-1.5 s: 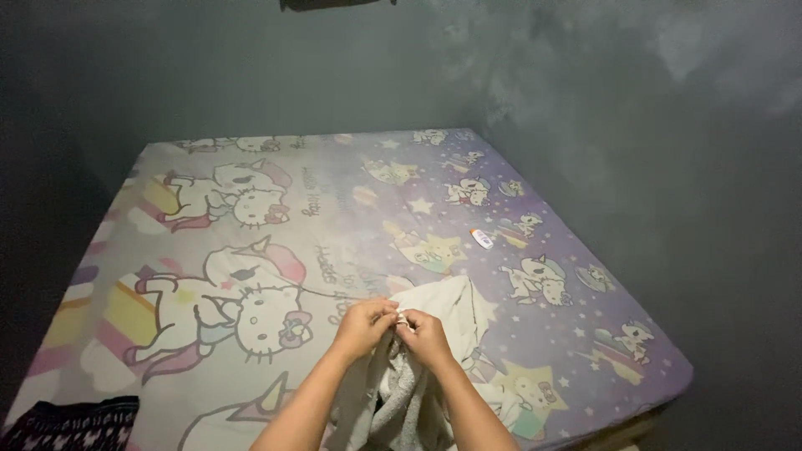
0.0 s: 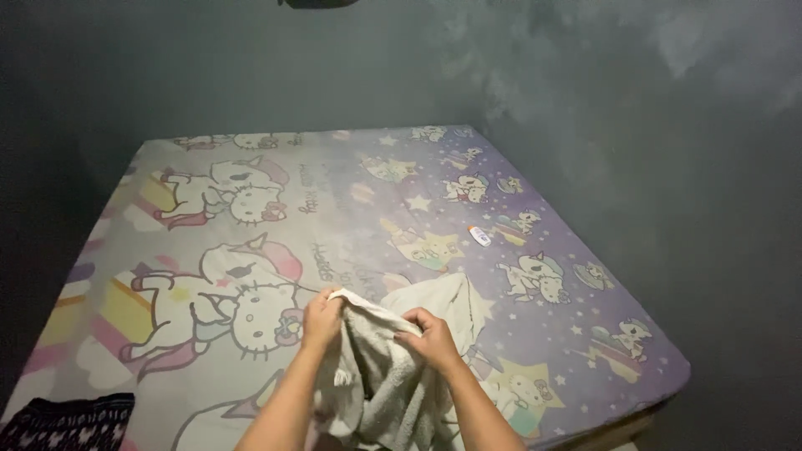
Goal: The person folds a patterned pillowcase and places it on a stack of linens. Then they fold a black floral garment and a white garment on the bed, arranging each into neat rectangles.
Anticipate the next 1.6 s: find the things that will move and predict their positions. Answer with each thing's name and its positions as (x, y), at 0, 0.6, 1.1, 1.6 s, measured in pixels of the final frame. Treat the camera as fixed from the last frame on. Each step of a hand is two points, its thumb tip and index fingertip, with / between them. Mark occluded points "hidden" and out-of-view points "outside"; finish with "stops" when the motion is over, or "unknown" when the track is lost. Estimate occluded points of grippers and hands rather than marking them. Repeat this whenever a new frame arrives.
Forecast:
left hand: (346, 305)/(350, 302) (394, 330)/(397, 323) (369, 277)/(367, 276) (361, 274)/(358, 270)
right hand: (394, 335)/(398, 319) (401, 315)/(397, 314) (444, 335)/(444, 329) (429, 328)/(423, 334)

